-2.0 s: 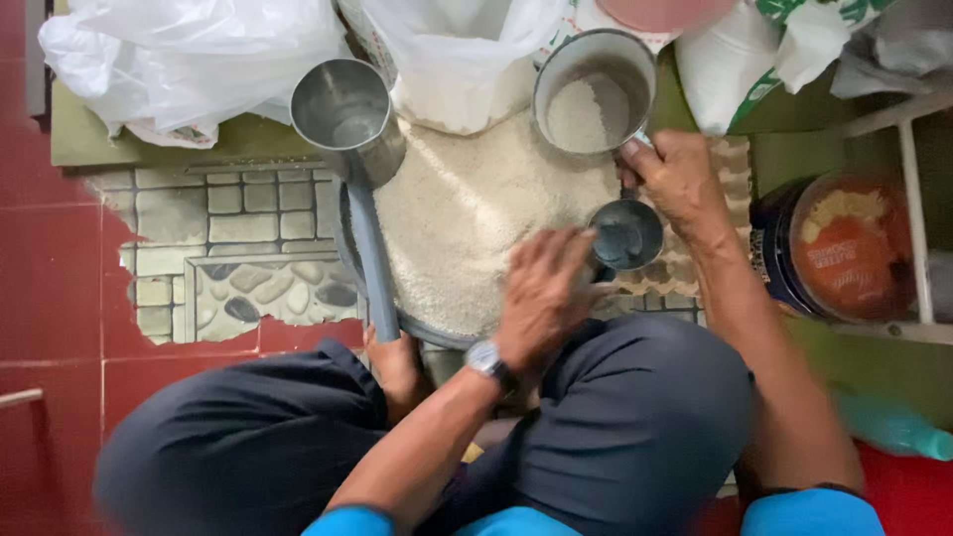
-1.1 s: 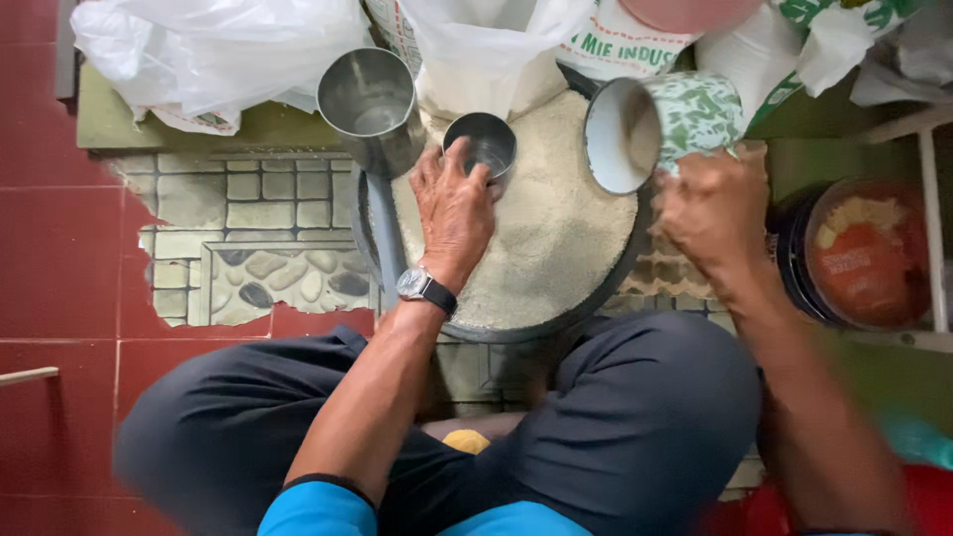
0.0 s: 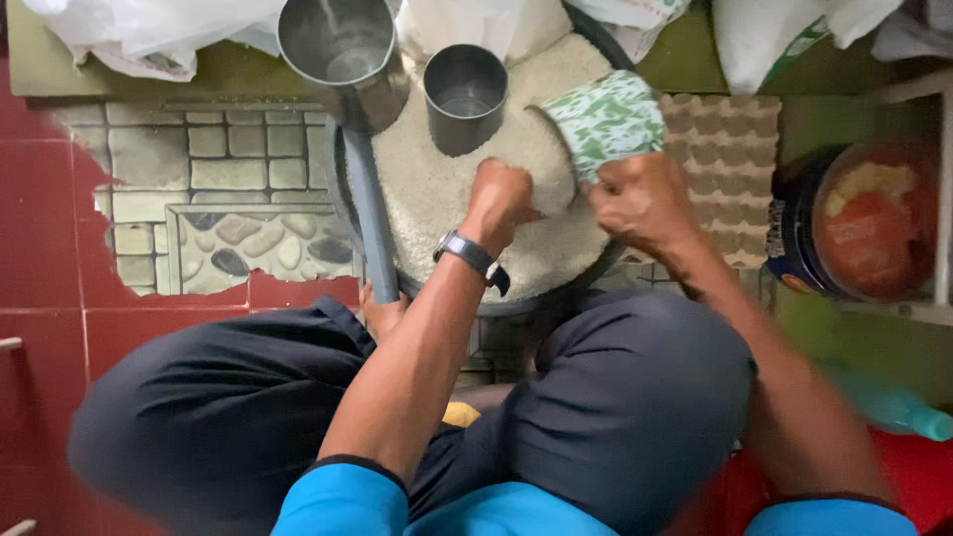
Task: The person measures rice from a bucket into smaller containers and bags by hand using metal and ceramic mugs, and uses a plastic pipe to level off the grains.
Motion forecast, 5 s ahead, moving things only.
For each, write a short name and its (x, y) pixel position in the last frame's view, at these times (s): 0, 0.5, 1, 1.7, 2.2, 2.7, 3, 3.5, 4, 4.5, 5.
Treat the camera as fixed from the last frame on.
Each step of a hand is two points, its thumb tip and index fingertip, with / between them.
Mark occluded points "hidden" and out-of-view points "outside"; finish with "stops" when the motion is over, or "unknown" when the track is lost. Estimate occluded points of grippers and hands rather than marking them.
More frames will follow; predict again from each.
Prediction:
green and white enamel mug: (602, 125) (594, 137) (607, 120) (615, 121) (641, 97) (628, 78) (625, 73) (642, 64) (634, 49) stops
small metal measuring cup: (465, 97) (465, 97) (465, 97) (465, 97) (471, 112) (489, 131) (493, 138) (492, 143) (493, 146) (488, 152) (486, 153)
left hand: (538, 218)/(516, 200) (553, 192)/(551, 190) (578, 288)/(587, 291) (419, 124)/(417, 158) (430, 122)/(434, 99) (461, 152)/(436, 94) (455, 149)/(459, 127) (452, 151)/(459, 139) (458, 132)/(462, 158) (449, 129)/(473, 158) (441, 127)/(475, 164)
right hand: (589, 183)/(616, 201) (617, 179)/(639, 207) (642, 169)/(670, 204) (654, 171)/(706, 204) (680, 147)/(750, 184) (645, 126)/(705, 181) (627, 130)/(691, 169) (634, 126)/(689, 187) (614, 126)/(679, 189) (597, 129)/(661, 179) (598, 133)/(655, 174)

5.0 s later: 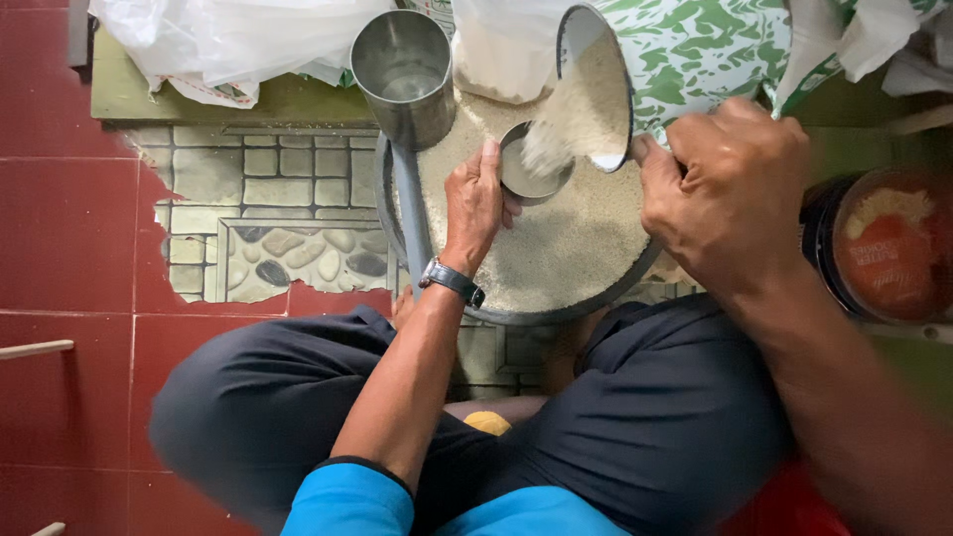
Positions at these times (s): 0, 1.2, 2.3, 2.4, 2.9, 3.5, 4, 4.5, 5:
green and white enamel mug: (673, 71) (668, 71) (676, 62) (675, 63) (655, 73) (682, 72) (678, 71) (645, 80) (692, 69)
left hand: (491, 142)/(519, 176) (384, 182)/(360, 181) (386, 188)/(377, 183) (386, 189)/(380, 184) (386, 188)/(378, 183) (388, 189)/(378, 183) (388, 189)/(378, 184) (386, 190)/(386, 188) (387, 189)/(378, 184)
right hand: (637, 144)/(690, 178) (649, 148)/(690, 177) (652, 143)/(692, 180) (648, 145)/(689, 178) (635, 149)/(678, 189) (673, 159)/(699, 190) (660, 156)/(693, 183) (647, 157)/(669, 192) (686, 154)/(703, 171)

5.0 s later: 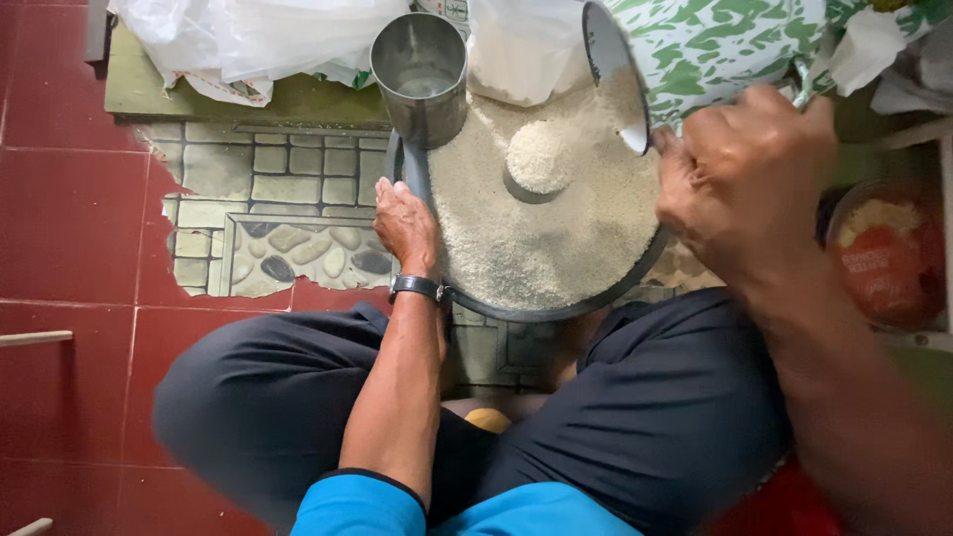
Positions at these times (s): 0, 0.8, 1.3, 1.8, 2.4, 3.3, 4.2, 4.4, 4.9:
green and white enamel mug: (700, 63) (690, 145) (669, 141) stops
gray plastic pipe: (420, 186) (420, 186) (420, 186) (430, 211) (511, 269) (554, 206) (571, 168) (578, 160) (585, 144)
left hand: (397, 186)/(387, 182) (359, 150)/(372, 179) (363, 97)/(375, 119) (423, 215)/(418, 219) (495, 241)/(478, 255) (483, 148)/(483, 141) (502, 109)/(508, 127) (506, 104)/(515, 126) (514, 90)/(522, 112)
right hand: (691, 148)/(706, 165) (723, 194)/(760, 221) (693, 201)/(695, 194) (877, 246)/(843, 229) (580, 317)/(572, 308) (580, 269)/(586, 239) (598, 239)/(604, 213) (607, 239)/(606, 208) (613, 227)/(613, 197)

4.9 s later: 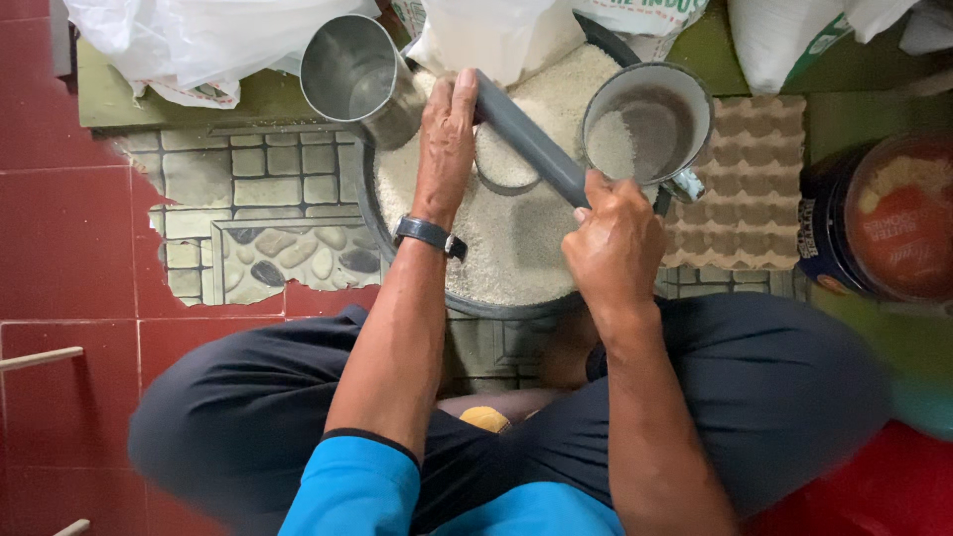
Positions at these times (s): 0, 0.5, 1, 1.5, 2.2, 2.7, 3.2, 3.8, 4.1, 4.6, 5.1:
small metal measuring cup: (511, 152) (511, 152) (511, 152) (511, 152) (511, 152) (515, 147) (516, 147) (563, 123) (597, 116) (551, 138) (534, 100)
large metal measuring cup: (360, 79) (360, 79) (360, 79) (360, 79) (360, 79) (360, 79) (352, 78) (396, 87) (426, 104) (447, 118) (457, 118)
gray plastic pipe: (533, 141) (548, 126) (513, 164) (389, 254) (400, 245) (371, 275) stops
left hand: (466, 77)/(481, 99) (479, 90)/(490, 50) (469, 82)/(447, 49) (389, 205)/(360, 195) (400, 190)/(382, 191) (325, 147)/(313, 146) (309, 102)/(324, 124) (345, 120)/(357, 83) (383, 128)/(388, 130) (405, 125)/(414, 143) (423, 131)/(424, 141)
right hand: (589, 218)/(588, 186) (600, 207)/(603, 182) (567, 242)/(577, 200) (444, 315)/(441, 297) (503, 215)/(561, 171) (469, 182)/(553, 115) (478, 179)/(551, 118) (515, 149)/(629, 93) (539, 142)/(674, 77) (512, 166)/(596, 85) (513, 138)/(573, 30)

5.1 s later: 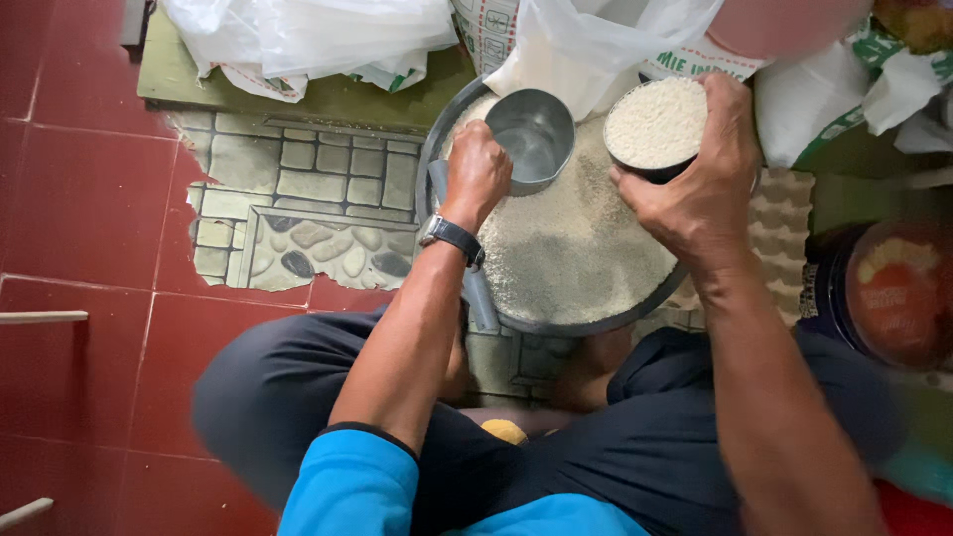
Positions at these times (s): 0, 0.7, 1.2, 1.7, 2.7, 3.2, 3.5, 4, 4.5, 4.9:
small metal measuring cup: (655, 130) (636, 106) (639, 102) (644, 90) (624, 82) (620, 84) (616, 81) (621, 69) (616, 64) (606, 71)
left hand: (487, 149)/(489, 158) (495, 151)/(496, 170) (495, 120)/(490, 174) (482, 121)/(479, 169) (604, 310)/(590, 311) (568, 359)/(561, 369) (402, 240)/(398, 222) (357, 120)/(352, 151) (351, 125)/(315, 150) (351, 122)/(316, 152)
right hand: (615, 161)/(702, 78) (617, 141)/(673, 47) (611, 132)/(669, 43) (625, 127)/(677, 16) (616, 126)/(652, 4) (632, 113)/outside (629, 117)/(643, 3) (634, 105)/outside (634, 95)/outside (627, 104)/outside

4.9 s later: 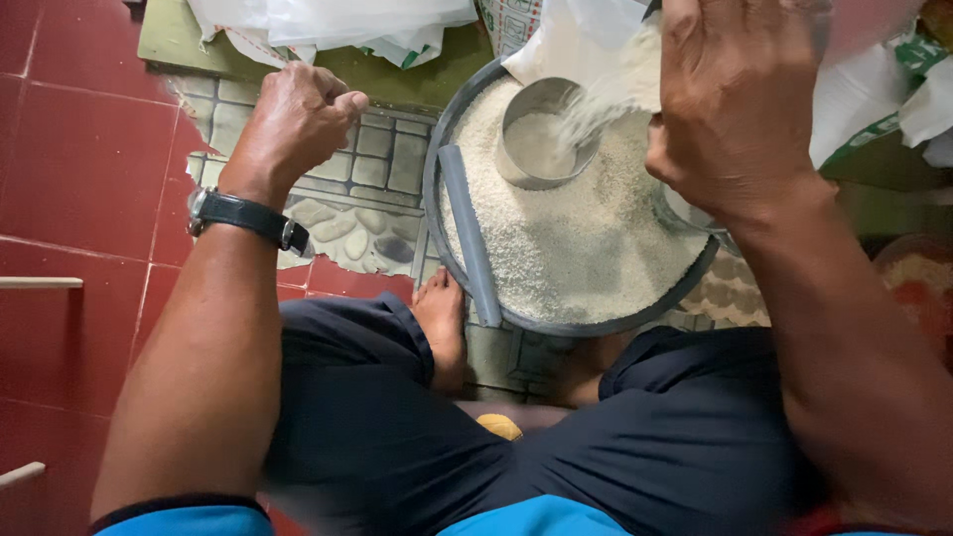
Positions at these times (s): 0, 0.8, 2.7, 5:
left hand: (363, 98)/(325, 130) (364, 97)/(319, 122) (364, 96)/(318, 123) (401, 79)/(349, 101)
right hand: (666, 98)/outside (685, 84)/outside (686, 87)/outside (704, 61)/(647, 26)

